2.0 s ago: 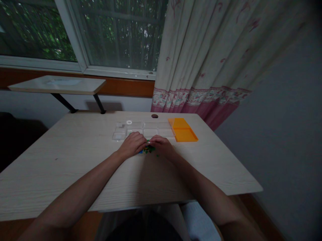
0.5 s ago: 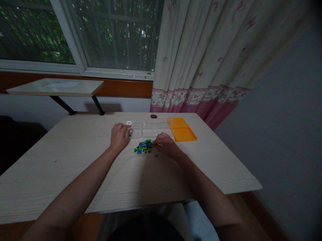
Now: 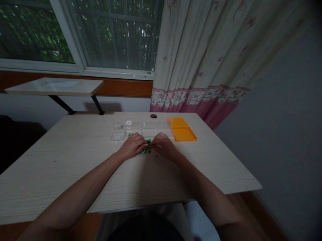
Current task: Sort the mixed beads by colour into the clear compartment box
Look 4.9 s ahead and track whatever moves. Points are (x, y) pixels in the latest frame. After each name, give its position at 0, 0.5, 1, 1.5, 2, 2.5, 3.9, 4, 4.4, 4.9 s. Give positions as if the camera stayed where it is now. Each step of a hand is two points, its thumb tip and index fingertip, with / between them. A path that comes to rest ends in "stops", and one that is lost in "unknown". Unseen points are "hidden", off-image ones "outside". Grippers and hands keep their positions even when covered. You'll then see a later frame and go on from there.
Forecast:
translucent green bead: (148, 141) (140, 134) (131, 128) (130, 128) (133, 135) hidden hidden hidden hidden hidden
small green bead: hidden hidden hidden hidden hidden (147, 143) (134, 133) (134, 133) (133, 134) hidden
left hand: (147, 146)/(147, 145) (138, 136)/(137, 137) (128, 128)/(128, 130) (128, 129)/(128, 129) (129, 129)/(130, 129) (146, 147)/(146, 146) (134, 132)/(132, 133) (134, 132)/(132, 133) (133, 132)/(131, 133) (140, 139)/(142, 135)
right hand: (150, 146)/(150, 146) (154, 141)/(154, 142) (156, 146)/(154, 147) (154, 144)/(154, 145) (153, 144)/(153, 146) (148, 146)/(148, 146) (148, 143)/(147, 142) (148, 143)/(148, 142) (151, 138)/(150, 140) (148, 141)/(148, 142)

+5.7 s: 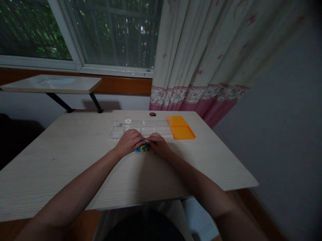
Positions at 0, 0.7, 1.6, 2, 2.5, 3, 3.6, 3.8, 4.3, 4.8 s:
small green bead: (145, 139) (131, 129) (132, 132) hidden hidden hidden hidden hidden hidden hidden
translucent green bead: hidden hidden hidden hidden (141, 137) (134, 128) (135, 128) (133, 128) (132, 132) hidden
left hand: (144, 143)/(145, 140) (131, 128)/(131, 129) (130, 128)/(129, 128) (139, 137)/(140, 134) (140, 137)/(140, 137) (133, 129)/(131, 130) (133, 129)/(131, 130) (131, 128)/(130, 129) (130, 129)/(132, 127) (144, 143)/(146, 137)

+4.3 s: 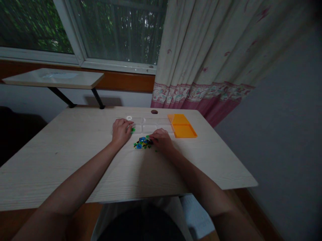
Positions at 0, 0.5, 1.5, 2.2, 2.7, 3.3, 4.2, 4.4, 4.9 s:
small green bead: (148, 137) (145, 137) (135, 125) (134, 127) (133, 130) hidden hidden hidden hidden
small green bead: hidden hidden hidden hidden hidden (147, 138) (146, 135) (141, 130) (133, 124)
left hand: (132, 126)/(133, 124) (145, 141)/(147, 135) (135, 127)/(134, 126) (134, 126)/(133, 126) (131, 126)/(131, 125) (133, 126)/(135, 123) (145, 138)/(147, 135) (140, 132)/(141, 130) (132, 125)/(133, 124)
right hand: (151, 138)/(149, 138) (148, 136)/(147, 137) (147, 148)/(145, 146) (146, 146)/(147, 147) (146, 147)/(146, 146) (147, 138)/(147, 139) (149, 135)/(147, 138) (152, 132)/(150, 134) (151, 136)/(150, 134)

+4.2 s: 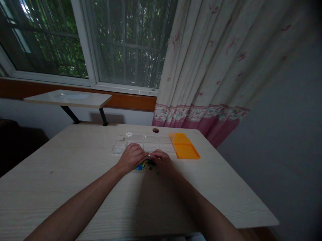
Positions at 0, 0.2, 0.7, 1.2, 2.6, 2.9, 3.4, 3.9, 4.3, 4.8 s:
small green bead: (147, 155) (142, 149) (135, 142) (135, 148) hidden hidden hidden hidden hidden hidden
left hand: (146, 158)/(149, 155) (142, 151)/(143, 149) (134, 143)/(134, 142) (134, 143)/(134, 142) (146, 160)/(147, 157) (146, 159)/(146, 157) (138, 146)/(138, 147) (138, 146)/(138, 147) (138, 146)/(137, 147) (133, 143)/(131, 143)
right hand: (150, 154)/(149, 157) (154, 152)/(152, 153) (152, 155)/(151, 153) (151, 155)/(151, 156) (149, 158)/(148, 158) (149, 157)/(148, 158) (150, 165)/(148, 163) (151, 165)/(148, 164) (150, 164)/(149, 164) (152, 159)/(151, 159)

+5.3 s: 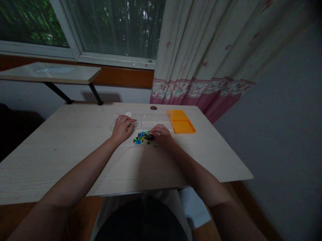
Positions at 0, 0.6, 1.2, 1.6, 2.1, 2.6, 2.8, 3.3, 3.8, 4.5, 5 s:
small green bead: hidden hidden hidden hidden (149, 136) (147, 134) (147, 135) (137, 125) (133, 126) hidden hidden
left hand: (135, 125)/(137, 122) (145, 137)/(145, 133) (131, 121)/(132, 123) (131, 121)/(130, 121) (130, 122)/(132, 119) (145, 138)/(147, 133) (145, 137)/(146, 134) (136, 126)/(135, 125) (133, 123)/(132, 123) (133, 123)/(132, 123) (131, 122)/(132, 119)
right hand: (149, 133)/(149, 134) (146, 134)/(146, 135) (151, 143)/(150, 142) (150, 142)/(150, 143) (150, 136)/(150, 137) (149, 135)/(148, 136) (148, 135)/(147, 136) (155, 129)/(153, 130) (149, 133)/(150, 131) (151, 133)/(151, 133) (152, 130)/(152, 130)

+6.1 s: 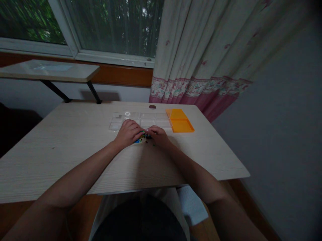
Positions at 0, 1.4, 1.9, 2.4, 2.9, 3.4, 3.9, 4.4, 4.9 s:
left hand: (143, 134)/(144, 131) (132, 121)/(132, 120) (130, 120)/(132, 118) (144, 135)/(146, 130) (142, 132)/(142, 131) (127, 118)/(128, 121) (128, 119)/(128, 121) (129, 120)/(129, 120) (145, 137)/(144, 134)

